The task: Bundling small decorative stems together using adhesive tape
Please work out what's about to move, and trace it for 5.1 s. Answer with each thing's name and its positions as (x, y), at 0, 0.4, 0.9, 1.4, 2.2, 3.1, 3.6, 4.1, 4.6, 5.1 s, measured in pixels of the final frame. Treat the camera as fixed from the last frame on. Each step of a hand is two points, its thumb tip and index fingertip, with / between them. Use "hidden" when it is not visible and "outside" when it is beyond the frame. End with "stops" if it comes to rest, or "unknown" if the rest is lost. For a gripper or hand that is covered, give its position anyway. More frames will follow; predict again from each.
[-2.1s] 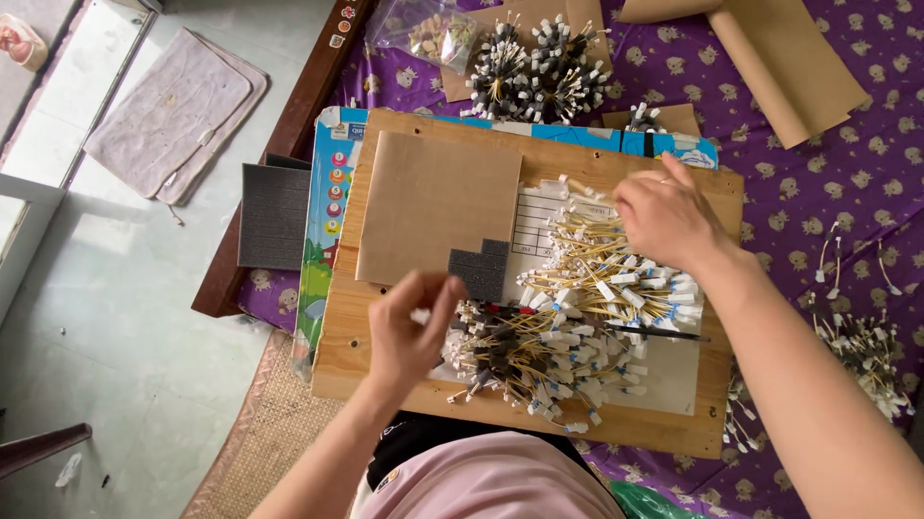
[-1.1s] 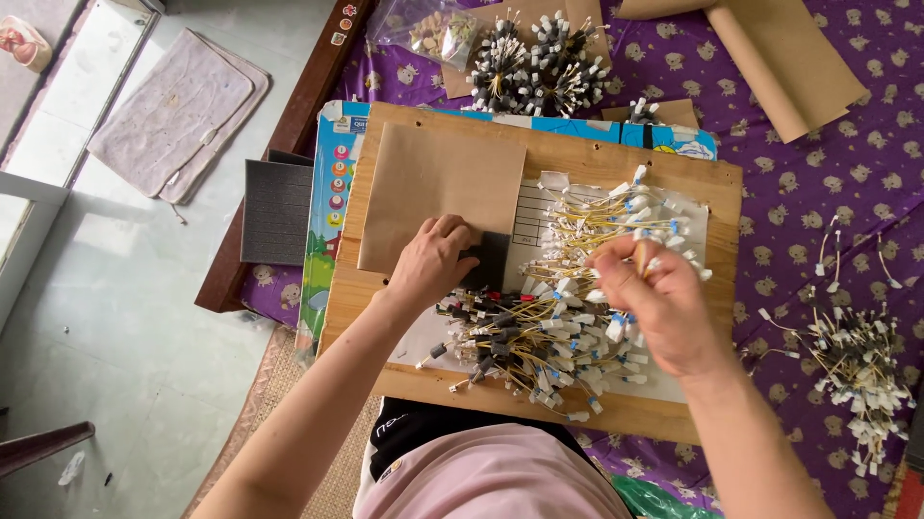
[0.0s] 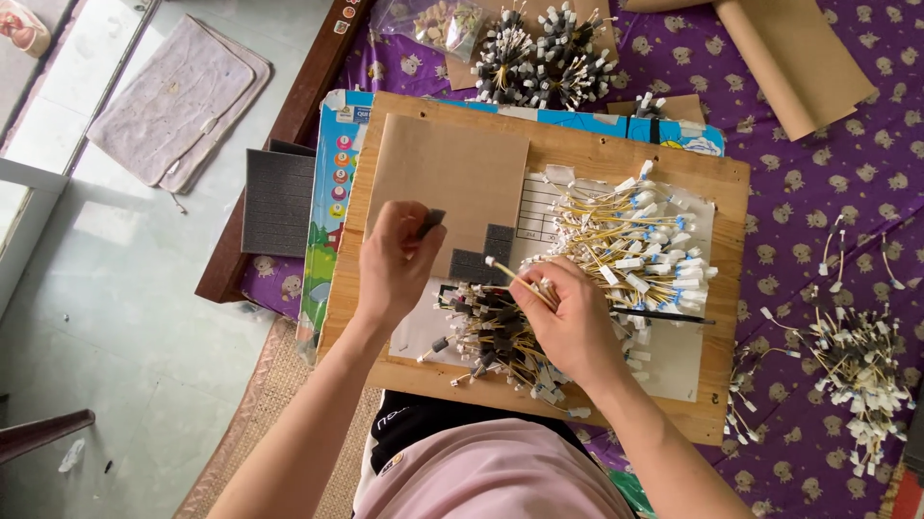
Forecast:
dark grey foam tape square: (430, 221) (501, 309) (510, 307) (507, 303) (519, 300) (526, 309) (524, 300) (517, 302) stops
yellow wire stem with white ends: (528, 285) (542, 285) (531, 299) (531, 297) (531, 300) (539, 307) (537, 300) (531, 305) stops
left hand: (443, 229)/(424, 215) (500, 318)/(499, 318) (513, 315)/(484, 315) (507, 304)/(477, 310) (510, 315)/(531, 318) (528, 323)/(513, 285) (526, 317)/(519, 309) (503, 295)/(505, 283) (509, 313)/(500, 267) (519, 324)/(509, 307)
right hand: (512, 284)/(517, 290) (520, 279)/(525, 285) (529, 278)/(519, 288) (523, 293)/(520, 295) (538, 297)/(537, 285) (541, 302)/(537, 296) (540, 292)/(538, 288) (538, 305)/(535, 309) (540, 307)/(538, 311) (536, 304)/(521, 315)

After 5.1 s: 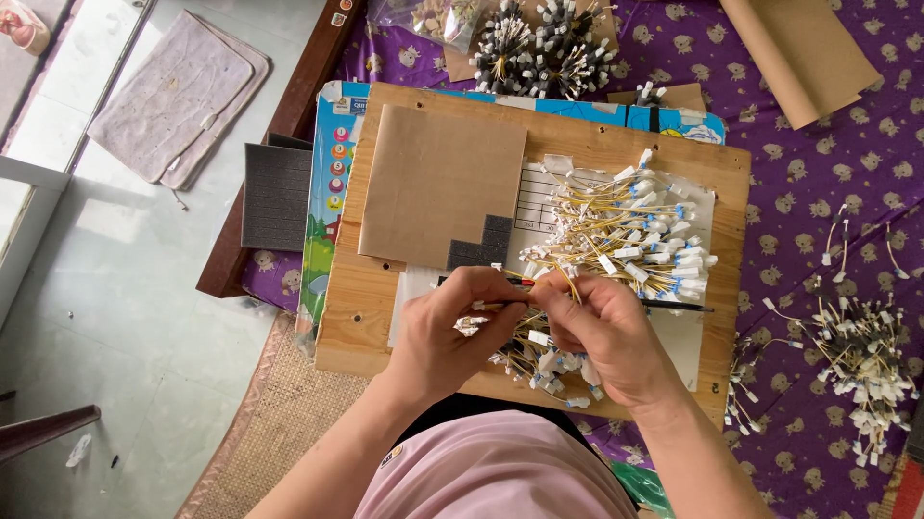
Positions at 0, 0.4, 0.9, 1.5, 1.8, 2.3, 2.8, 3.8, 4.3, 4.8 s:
dark grey foam tape square: (465, 252) (465, 252) (465, 252) (472, 253) (446, 236) (505, 296) (506, 293) (515, 298) (507, 294) (514, 298)
yellow wire stem with white ends: (570, 284) (569, 279) (546, 287) (538, 297) (539, 289) (536, 286) (531, 288) (532, 294) stops
left hand: (522, 310)/(511, 292) (502, 315)/(494, 317) (449, 266)/(447, 265) (472, 262)/(471, 249) (473, 256)/(449, 239) (508, 310)/(467, 244) (508, 293)/(462, 243) (519, 311)/(518, 280) (494, 280)/(498, 260) (512, 317)/(491, 232)
right hand: (539, 290)/(524, 301) (572, 274)/(555, 268) (522, 278)/(507, 267) (524, 292)/(513, 273) (534, 302)/(512, 272) (529, 288)/(512, 275) (528, 293)/(509, 279) (534, 296)/(536, 290) (531, 304)/(529, 298) (532, 296)/(529, 298)

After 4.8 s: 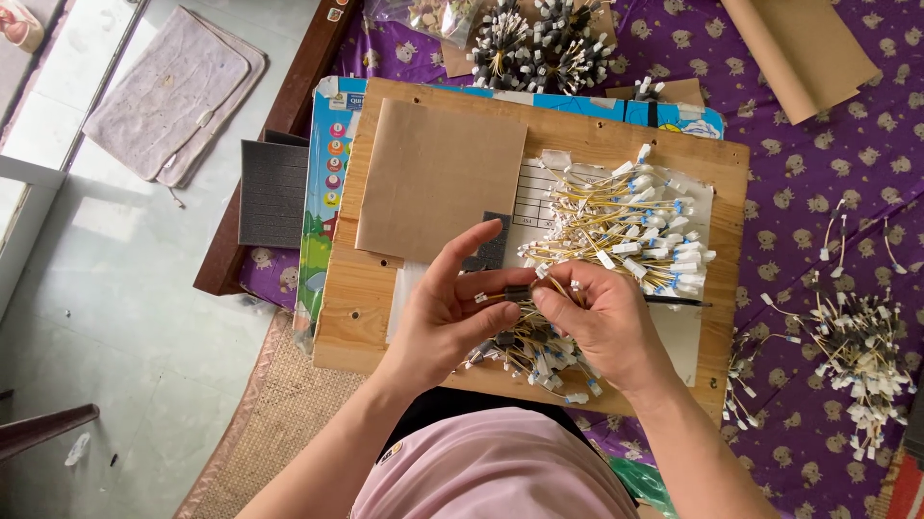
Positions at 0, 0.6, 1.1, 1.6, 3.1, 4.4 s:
dark grey foam tape square: (471, 264) (471, 264) (472, 265) (475, 263) (470, 265) (426, 254)
yellow wire stem with white ends: (563, 287) (575, 273) (523, 277) (535, 279) (513, 283) (524, 283)
left hand: (513, 313)/(492, 227) (497, 307)/(510, 294) (477, 261)/(478, 270) (478, 253)/(481, 265) (464, 258)/(466, 253) (433, 269)/(424, 242)
right hand: (533, 292)/(530, 293) (563, 279)/(550, 256) (519, 282)/(503, 262) (533, 268)/(524, 267) (507, 280)/(501, 277) (534, 291)/(520, 286)

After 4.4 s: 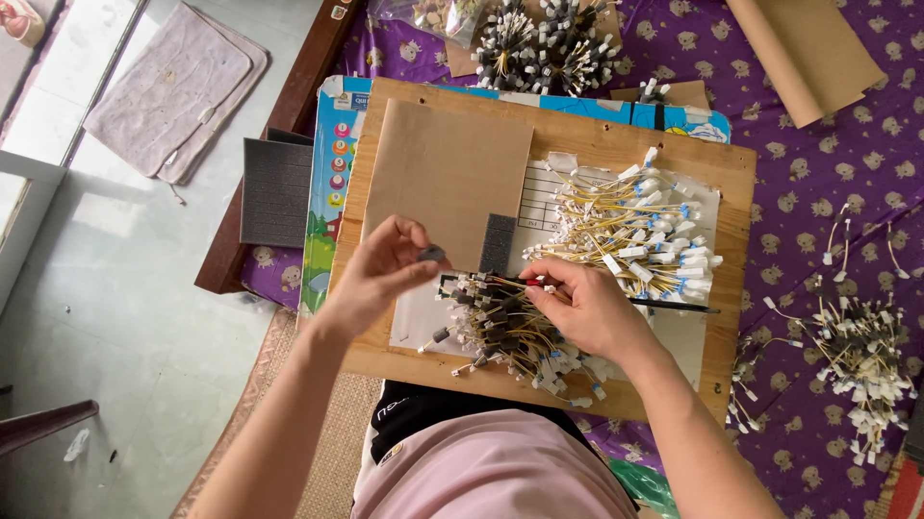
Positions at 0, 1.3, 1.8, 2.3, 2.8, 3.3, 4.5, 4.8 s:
dark grey foam tape square: (432, 255) (509, 291) (524, 296) (515, 299) (520, 312) hidden hidden hidden
yellow wire stem with white ends: (528, 284) (531, 282) (540, 301) (533, 305) (536, 314) (523, 305) hidden hidden
yellow wire stem with white ends: hidden (554, 291) (577, 315) (576, 331) (581, 324) (553, 315) (531, 284) (530, 285)
left hand: (437, 270)/(429, 242) (510, 284)/(447, 239) (483, 271)/(528, 284) (508, 305)/(511, 259) (528, 328)/(514, 257) (503, 311)/(514, 305) (504, 236)/(506, 220) (504, 239)/(501, 218)
right hand: (538, 293)/(525, 288) (530, 282)/(522, 278) (545, 302)/(543, 304) (538, 313)/(532, 318) (539, 312)/(533, 322) (546, 298)/(545, 273) (520, 283)/(522, 272) (526, 280)/(524, 272)

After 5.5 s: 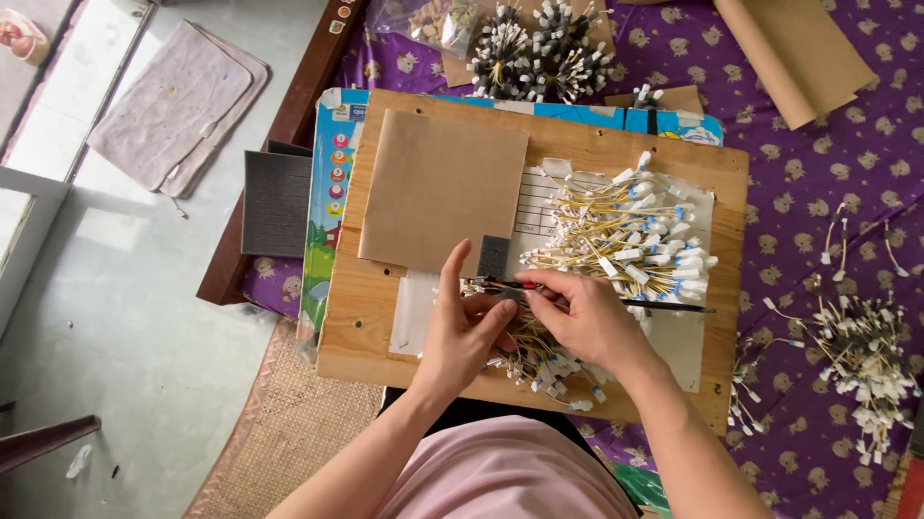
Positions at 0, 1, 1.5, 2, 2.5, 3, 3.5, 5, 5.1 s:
dark grey foam tape square: (511, 296) (518, 282) (524, 300) (531, 308) hidden hidden hidden hidden hidden
dark grey foam tape square: (494, 251) (494, 251) (494, 251) (494, 251) (494, 251) (494, 251) (498, 251) (416, 231) (410, 231)
yellow wire stem with white ends: (531, 290) (531, 296) (538, 300) (544, 308) (539, 321) hidden hidden hidden hidden
small bunch of yellow wire stems: hidden hidden hidden hidden hidden (595, 200) (606, 190) (519, 281) (518, 276)
left hand: (511, 307)/(466, 251) (473, 275)/(521, 288) (525, 308)/(513, 262) (524, 330)/(509, 262) (516, 323)/(502, 311) (466, 269)/(465, 268) (496, 260)/(498, 241) (421, 239)/(401, 226) (414, 240)/(396, 226)
right hand: (530, 300)/(514, 285) (533, 299)/(533, 302) (545, 307)/(536, 311) (550, 310)/(539, 318) (589, 273)/(573, 272) (600, 206)/(605, 208) (606, 201)/(611, 198) (514, 291)/(500, 284) (516, 288)/(503, 278)

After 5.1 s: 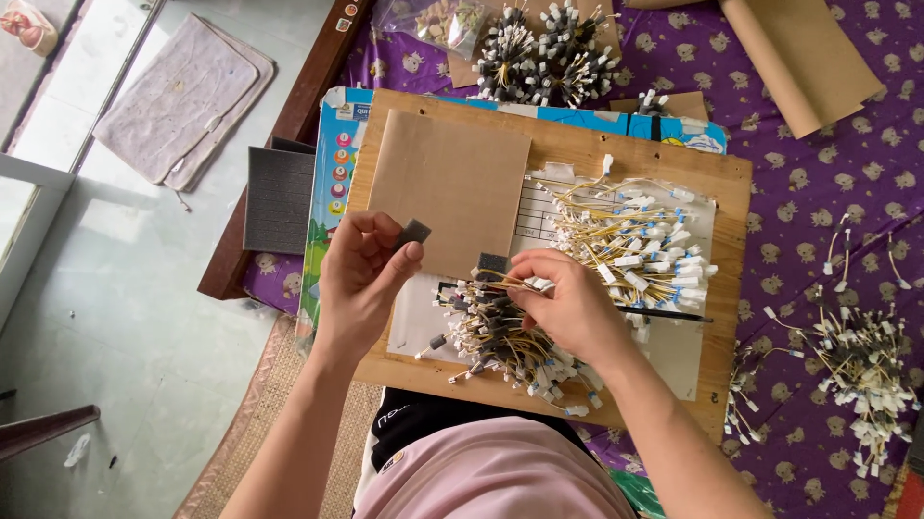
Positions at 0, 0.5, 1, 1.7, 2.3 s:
dark grey foam tape square: (413, 235) (501, 310) (510, 300) (513, 301) (533, 306)
small bunch of yellow wire stems: (520, 283) (539, 269) (540, 271) (547, 275) (567, 280)
left hand: (417, 244)/(399, 229) (498, 328)/(480, 307) (508, 305)/(478, 302) (502, 304)/(493, 317) (522, 294)/(539, 291)
right hand: (517, 294)/(505, 283) (529, 265)/(519, 288) (528, 266)/(515, 286) (538, 286)/(537, 284) (542, 294)/(547, 292)

